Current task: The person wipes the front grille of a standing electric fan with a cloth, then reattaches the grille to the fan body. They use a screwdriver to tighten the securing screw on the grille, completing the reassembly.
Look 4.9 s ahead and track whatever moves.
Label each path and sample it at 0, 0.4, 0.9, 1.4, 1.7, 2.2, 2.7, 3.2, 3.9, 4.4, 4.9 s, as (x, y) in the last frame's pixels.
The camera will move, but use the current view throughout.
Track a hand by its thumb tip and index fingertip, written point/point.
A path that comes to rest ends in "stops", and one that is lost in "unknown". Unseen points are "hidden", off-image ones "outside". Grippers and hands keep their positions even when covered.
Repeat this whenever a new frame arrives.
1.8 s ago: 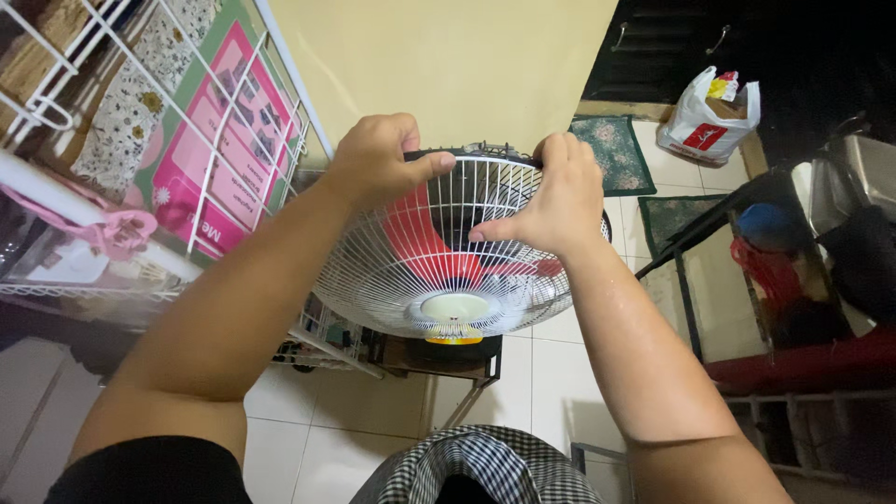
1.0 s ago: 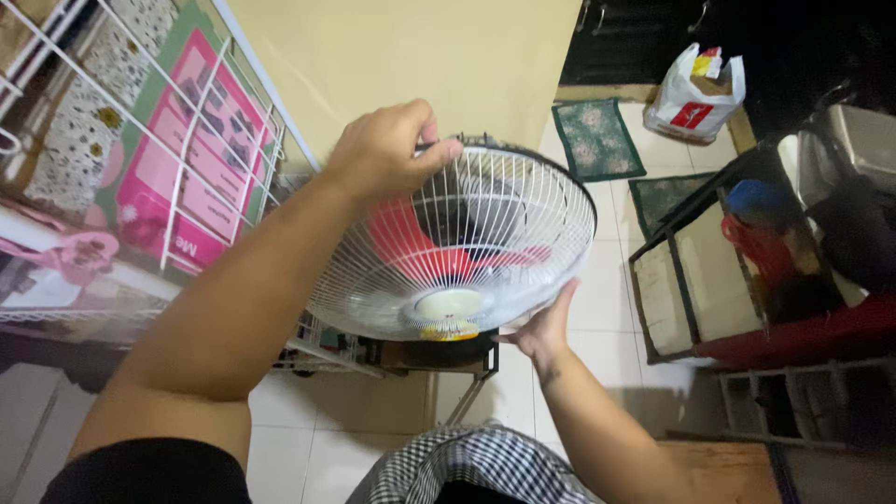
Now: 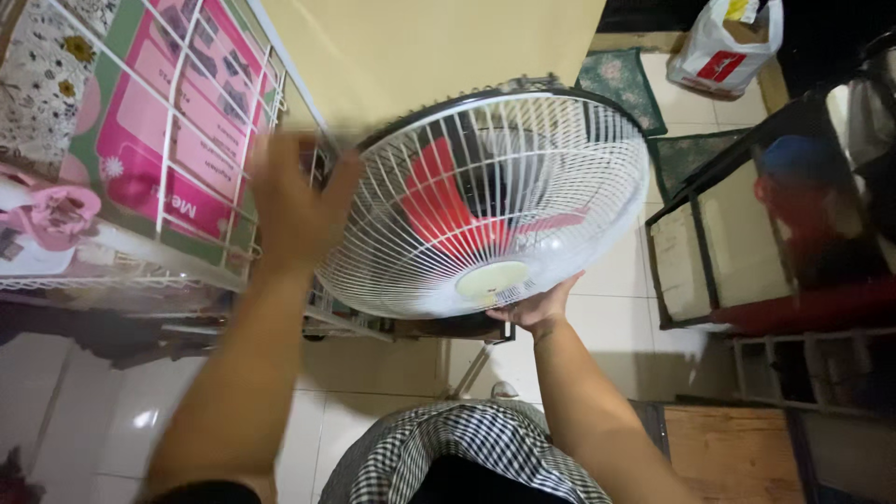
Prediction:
electric fan with white wire grille and red blades: (483, 210) (480, 203) (484, 196) (489, 184) (492, 192) (493, 197) (490, 205) (474, 210) (476, 210) (490, 205) (492, 209)
left hand: (355, 161)/(317, 150) (286, 235)/(302, 229) (288, 242)/(317, 226) (312, 259)/(329, 238) (316, 257)/(331, 237) (409, 113)/(379, 99) (427, 110)/(390, 103) (431, 110)/(391, 113) (411, 114)/(375, 113) (395, 206)/(346, 146) (521, 202)/(446, 83)
right hand: (585, 268)/(518, 258) (543, 260)/(504, 256) (554, 252)/(517, 243) (553, 251)/(522, 240) (636, 231)/(620, 206) (627, 179)/(655, 142) (512, 113)/(548, 61) (471, 100)/(473, 87) (527, 212)/(627, 65) (590, 229)/(655, 131) (574, 243)/(667, 150)

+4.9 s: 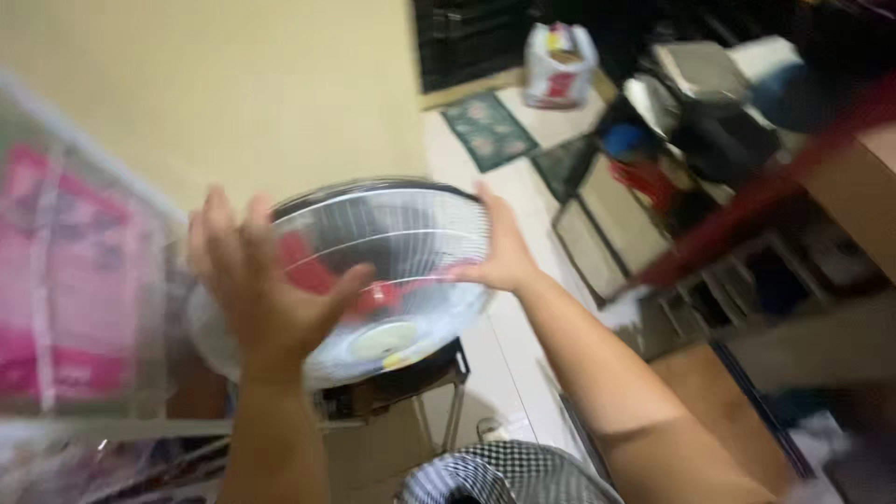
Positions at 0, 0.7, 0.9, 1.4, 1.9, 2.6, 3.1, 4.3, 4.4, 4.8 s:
electric fan with white wire grille and red blades: (357, 280) (359, 290) (349, 289) (352, 291) (337, 291) (346, 296) stops
black and yellow screwdriver: hidden outside outside (693, 212) (383, 240) (214, 260) (229, 251) (192, 236) (189, 229) (210, 233)
left hand: (361, 272)/(264, 207) (390, 258)/(317, 198) (390, 251)/(314, 190) (399, 256)/(320, 189) (341, 321)/(302, 273) (157, 309)/(133, 289) (176, 299)/(152, 280) (100, 275)/(22, 244) (87, 272)/(46, 257) (87, 300)/(85, 263)
right hand: (448, 278)/(483, 183) outside outside (647, 232)/(656, 222) (336, 274)/(355, 248) (344, 255)/(359, 167) (347, 254)/(361, 168) (342, 257)/(364, 152) (341, 256)/(364, 152) (343, 254)/(376, 139)

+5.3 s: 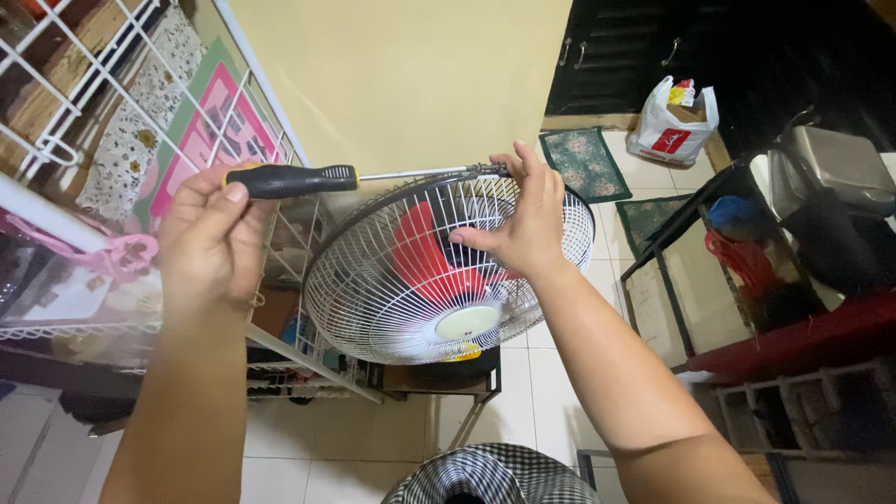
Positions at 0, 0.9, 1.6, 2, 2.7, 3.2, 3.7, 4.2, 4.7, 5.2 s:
black and yellow screwdriver: (347, 178) (350, 183) (357, 199) (350, 188) (353, 198) (351, 181) stops
left hand: (236, 189)/(228, 167) (233, 191)/(241, 178) (266, 206)/(256, 188) (261, 207)/(256, 173) (253, 211)/(252, 197) (267, 191)/(246, 165) (254, 187)/(247, 162) (255, 179)/(238, 161) (260, 180)/(243, 157) (248, 180)/(239, 159)
right hand: (451, 237)/(522, 143) (453, 237)/(499, 158) (452, 239)/(501, 161) (451, 238)/(504, 162) (451, 237)/(513, 167) (451, 242)/(505, 168) (451, 238)/(501, 170) stops

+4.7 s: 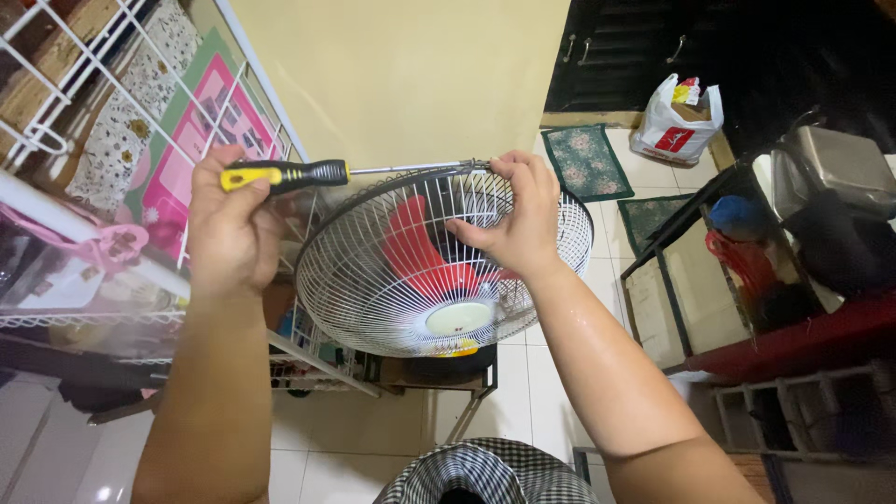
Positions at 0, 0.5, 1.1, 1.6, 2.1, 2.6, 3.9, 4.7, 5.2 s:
left hand: (255, 170)/(238, 147) (244, 170)/(235, 148) (250, 170)/(233, 148) (253, 169)/(244, 153) (255, 159)/(248, 139) (266, 183)/(243, 141) (249, 175)/(255, 160) (276, 170)/(261, 157) (279, 181)/(265, 168)
right hand: (454, 224)/(494, 166) (455, 224)/(494, 166) (455, 226)/(493, 166) (458, 226)/(495, 164) (459, 224)/(497, 164) (457, 224)/(497, 163) (494, 167)/(495, 161) (460, 209)/(505, 171) (454, 212)/(523, 167)

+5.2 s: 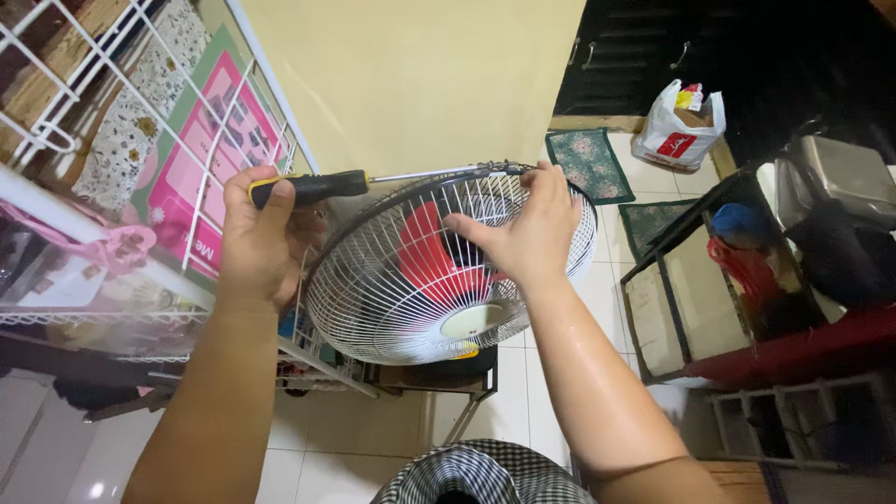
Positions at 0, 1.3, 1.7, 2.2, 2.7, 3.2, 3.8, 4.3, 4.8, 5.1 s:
black and yellow screwdriver: (363, 181) (346, 174) (341, 172) (344, 170) (345, 174) (344, 166) (347, 181) (347, 162) stops
left hand: (284, 187)/(270, 174) (257, 163)/(247, 147) (241, 158)/(245, 146) (235, 163)/(242, 152) (242, 174)/(229, 155) (227, 164)/(242, 147) (242, 172)/(235, 152) (231, 149)/(224, 145) (240, 155)/(235, 139) (249, 161)/(231, 144)
right hand: (460, 220)/(529, 175) (512, 199)/(510, 175) (509, 197)/(511, 177) (509, 200)/(494, 173) stops

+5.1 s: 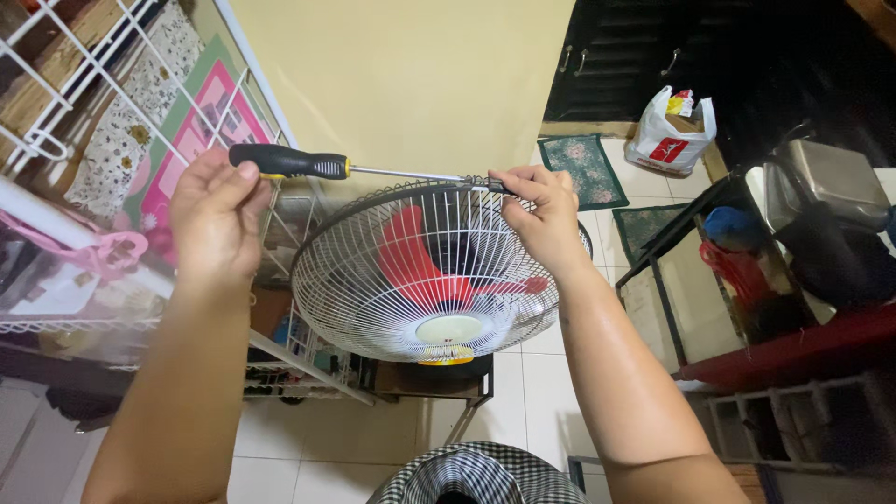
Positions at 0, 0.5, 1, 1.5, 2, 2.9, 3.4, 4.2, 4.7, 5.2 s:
black and yellow screwdriver: (346, 167) (342, 175) (342, 179) (342, 169) (336, 166) (311, 227) (302, 228) (287, 229) (311, 204) (318, 200)
left hand: (245, 165)/(226, 149) (254, 175)/(222, 159) (256, 167)/(244, 158) (246, 149)/(236, 137) (235, 150)/(235, 144) (334, 225)/(320, 201) (401, 243)/(328, 216) (147, 208)/(117, 194) (194, 192)/(170, 192) (195, 185)/(175, 186)
right hand: (509, 204)/(493, 177) (509, 204)/(492, 177) (506, 202)/(490, 176) (505, 202)/(490, 177) (503, 203)/(494, 169) (503, 201)/(496, 174) (510, 197)/(498, 173) (460, 264)/(497, 183) (460, 269)/(495, 186) (480, 221)/(489, 185)

